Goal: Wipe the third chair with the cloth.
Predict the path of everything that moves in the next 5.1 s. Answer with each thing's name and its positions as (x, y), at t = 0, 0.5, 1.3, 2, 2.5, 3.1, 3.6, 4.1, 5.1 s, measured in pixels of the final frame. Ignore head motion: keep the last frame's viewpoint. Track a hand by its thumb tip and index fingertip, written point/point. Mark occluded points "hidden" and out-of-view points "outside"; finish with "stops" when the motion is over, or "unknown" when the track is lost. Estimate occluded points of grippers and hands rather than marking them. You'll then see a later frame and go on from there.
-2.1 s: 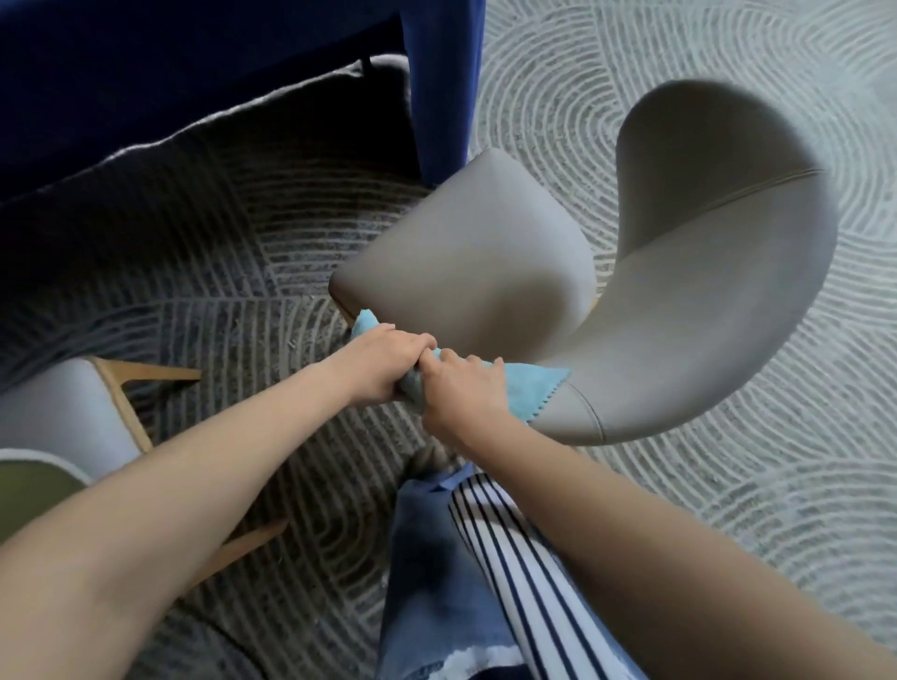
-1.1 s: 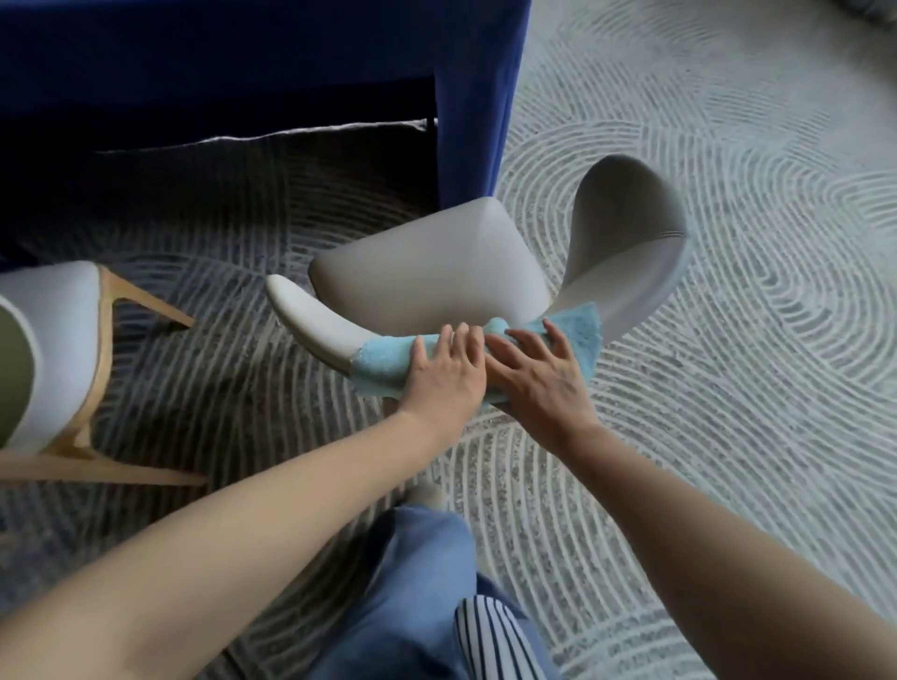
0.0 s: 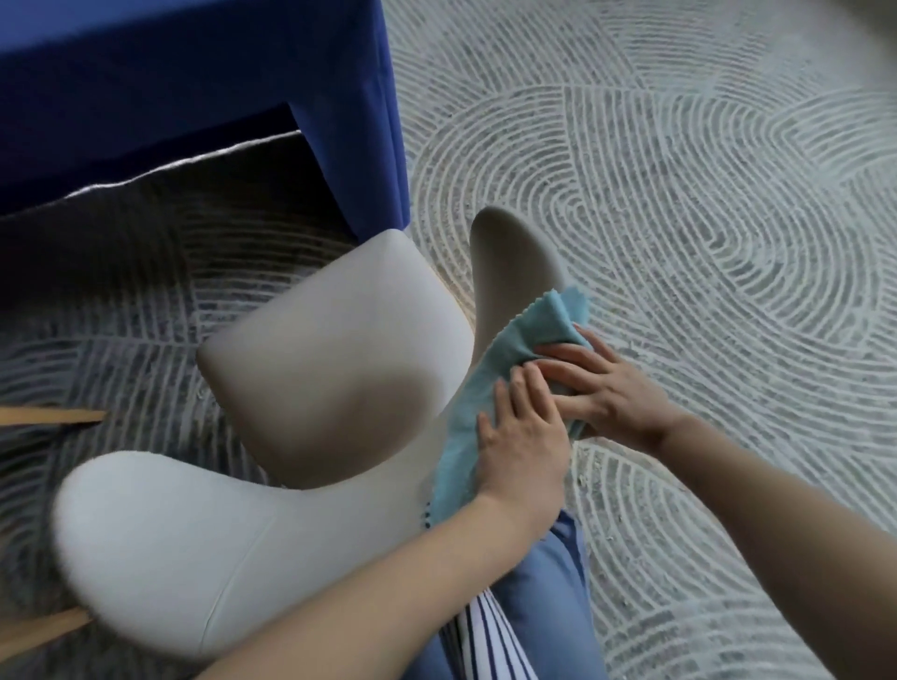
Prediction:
light blue cleaning cloth: (493, 373) (505, 296) (497, 225) (529, 353) (474, 480) (349, 555) (278, 577) (219, 572) (173, 562)
left hand: (537, 426)/(517, 356) (558, 329)/(505, 290) (521, 262)/(488, 255) (541, 409)/(526, 403) (458, 521)/(450, 464) (315, 590)/(322, 549) (240, 604)/(242, 568) (162, 604)/(160, 559) (64, 637)/(60, 542)
right hand: (545, 408)/(517, 382) (553, 309)/(517, 287) (525, 269)/(488, 238) (586, 395)/(524, 352) (521, 564)/(447, 486) (400, 653)/(326, 579) outside/(258, 596) (171, 676)/(115, 590) (135, 628)/(64, 577)

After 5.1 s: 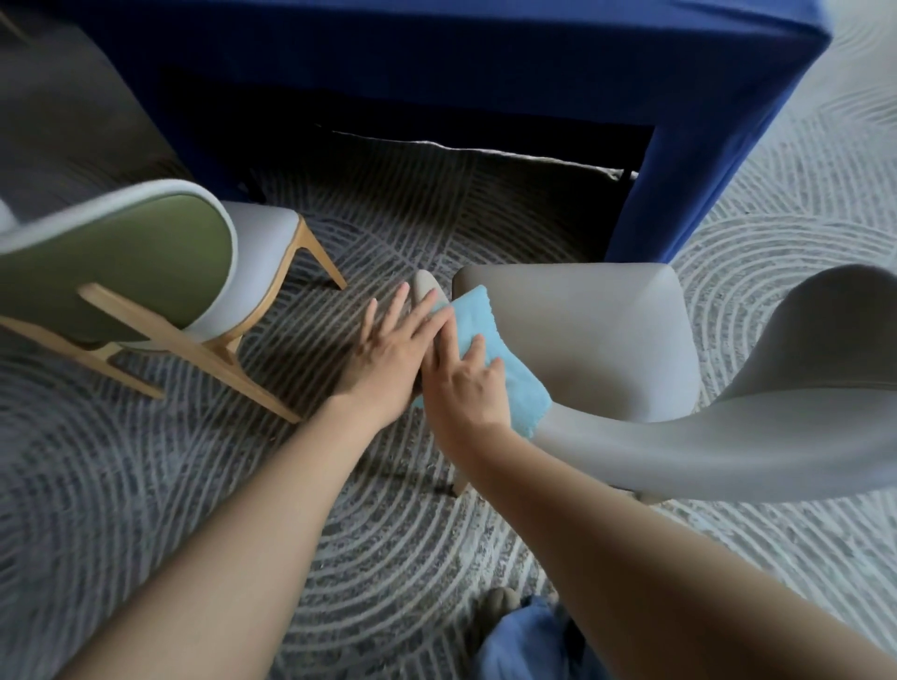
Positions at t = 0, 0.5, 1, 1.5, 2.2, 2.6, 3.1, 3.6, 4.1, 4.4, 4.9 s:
light blue cleaning cloth: (488, 351) (500, 381) (591, 433) (703, 445) (792, 407) (830, 383) (838, 339) (842, 312) (886, 308) outside (858, 426)
left hand: (405, 347)/(450, 286) (448, 438)/(474, 354) (547, 492)/(568, 420) (667, 491)/(689, 435) (793, 509)/(806, 420) (869, 487)/(850, 381) (895, 429)/(849, 350) (887, 325)/(853, 262) outside/(841, 306) outside/(843, 341) (810, 456)/(798, 407)
right hand: (437, 376)/(434, 309) (481, 463)/(471, 406) (610, 478)/(568, 432) (711, 481)/(683, 443) (850, 445)/(836, 426) outside/(889, 394) outside/(893, 337) outside/(872, 292) (893, 376)/(873, 312) outside/(893, 342) (867, 499)/(849, 406)

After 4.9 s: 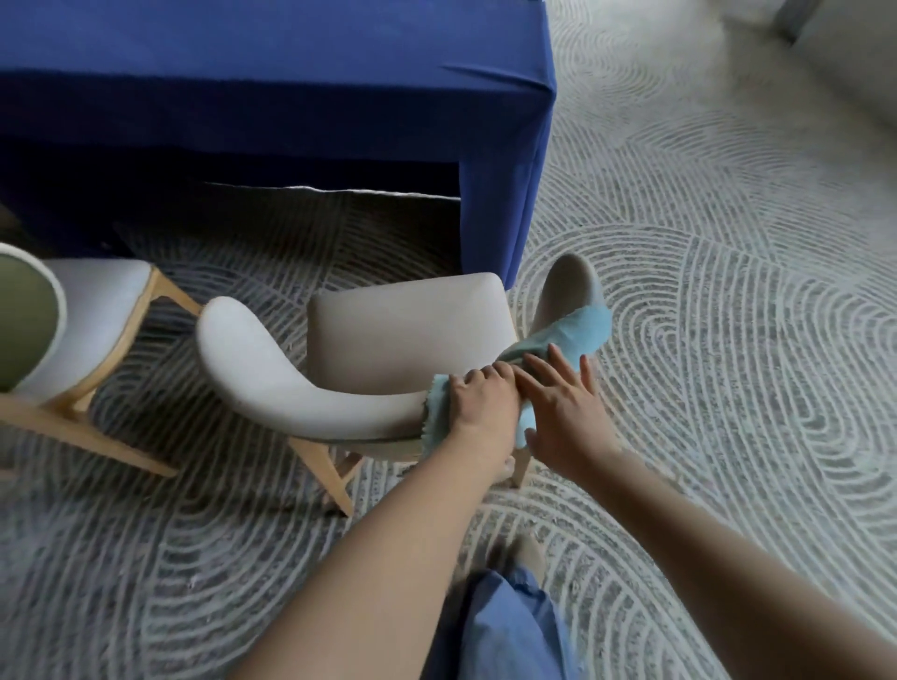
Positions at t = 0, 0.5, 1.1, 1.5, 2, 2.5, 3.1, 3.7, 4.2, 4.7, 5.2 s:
light blue cleaning cloth: (519, 365) (406, 397) (376, 391) (379, 406) (329, 398) (238, 361) (250, 335) (249, 343) (255, 369) (348, 408) (484, 380)
left hand: (496, 393)/(492, 359) (375, 410)/(387, 389) (336, 411)/(355, 397) (337, 424)/(367, 389) (299, 415)/(319, 390) (222, 336)/(249, 340) (220, 302)/(241, 302) (223, 307)/(236, 315) (233, 360)/(259, 356) (320, 418)/(345, 395) (458, 408)/(473, 388)
right hand: (528, 416)/(503, 350) (408, 445)/(382, 387) (364, 457)/(357, 397) (383, 463)/(385, 397) (303, 444)/(331, 402) (246, 390)/(253, 374) (208, 340)/(218, 340) (212, 338)/(228, 342) (251, 382)/(256, 375) (351, 420)/(350, 411) (495, 395)/(484, 384)

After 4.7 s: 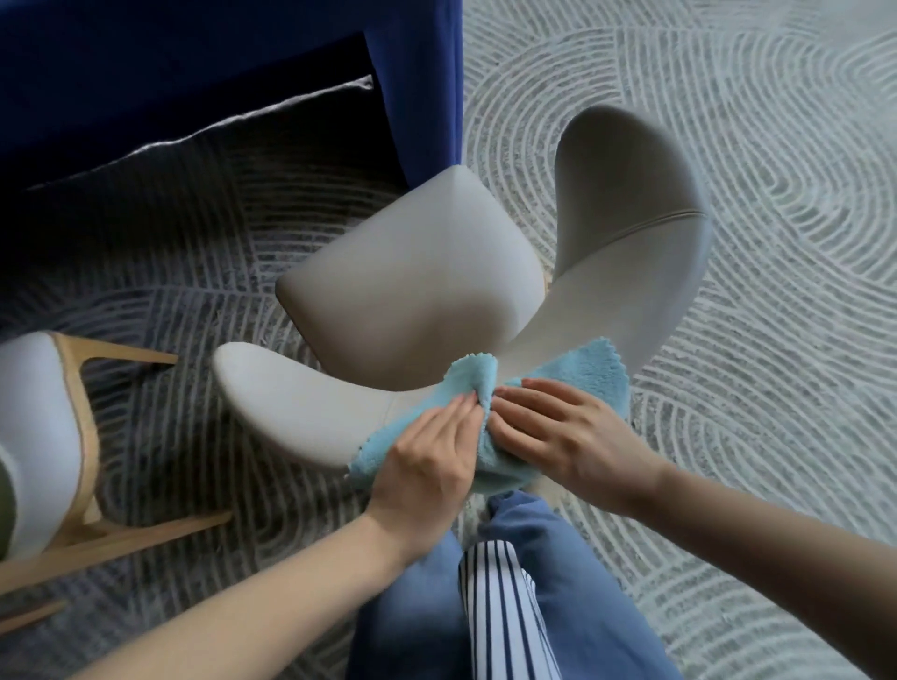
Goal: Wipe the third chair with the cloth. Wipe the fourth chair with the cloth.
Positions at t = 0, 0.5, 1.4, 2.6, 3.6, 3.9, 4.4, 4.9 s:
light blue cleaning cloth: (486, 415) (610, 311) (629, 180) (615, 191) (623, 102) (647, 73) outside outside
left hand: (458, 440)/(470, 401) (596, 355)/(594, 324) (687, 280)/(628, 230) (622, 154)/(591, 152) (592, 105)/(577, 105) (602, 74)/(585, 82) outside outside
right hand: (507, 429)/(491, 418) (644, 325)/(613, 316) (671, 167)/(639, 177) (620, 136)/(598, 133) (592, 109)/(592, 97) (606, 69)/(618, 61) outside outside

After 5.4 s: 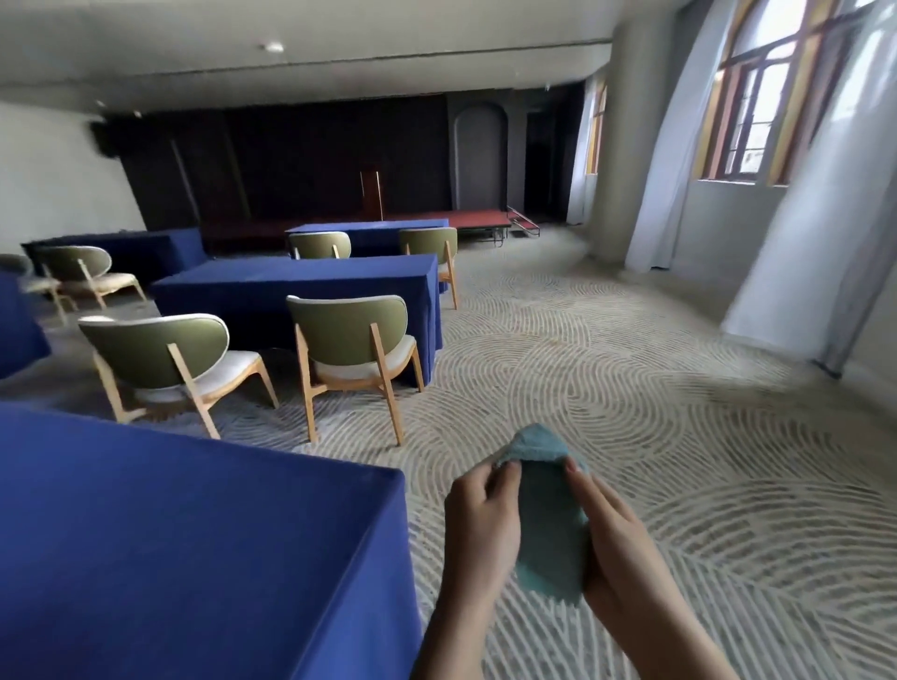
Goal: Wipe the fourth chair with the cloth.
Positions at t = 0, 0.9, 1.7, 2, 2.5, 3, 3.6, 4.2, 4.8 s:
light blue cleaning cloth: (547, 512) (452, 286) (352, 287) (320, 292) (293, 278) (291, 280) (292, 288) stops
left hand: (511, 455)/(526, 482) (443, 281)/(446, 277) (339, 287)/(336, 289) (305, 286)/(301, 282) (291, 270)/(293, 266) (293, 269)/(296, 270) (286, 286)/(296, 282) (293, 297)/(302, 296) (283, 304)/(286, 311)
right hand: (562, 465)/(533, 456) (454, 266)/(446, 269) (357, 271)/(352, 277) (332, 284)/(327, 285) (302, 278)/(301, 279) (300, 278)/(302, 277) (303, 287)/(303, 286) (299, 293)/(301, 294) (281, 287)/(282, 288)

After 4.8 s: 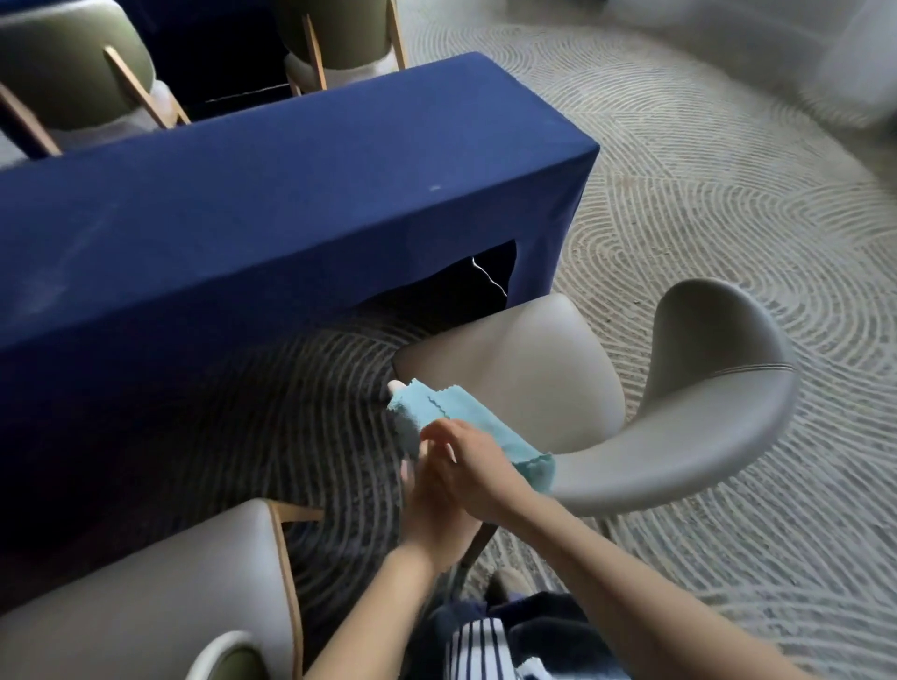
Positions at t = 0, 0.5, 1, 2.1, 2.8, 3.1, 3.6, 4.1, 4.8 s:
light blue cleaning cloth: (462, 421) (474, 444) (483, 428) (458, 419) (542, 452) (584, 456) (658, 437) (646, 435) (673, 428)
left hand: (475, 500)/(460, 490) (488, 478)/(452, 422) (464, 481)/(463, 408) (426, 410)/(444, 402) (504, 468)/(498, 486) (554, 483)/(544, 494) (649, 469)/(628, 481) (639, 506)/(635, 481) (663, 472)/(655, 462)
right hand: (434, 445)/(421, 437) (500, 471)/(516, 427) (467, 480)/(465, 425) (426, 435)/(441, 411) (510, 495)/(534, 479) (562, 510)/(575, 473) (672, 485)/(650, 446) (662, 482)/(651, 442) (703, 460)/(688, 438)

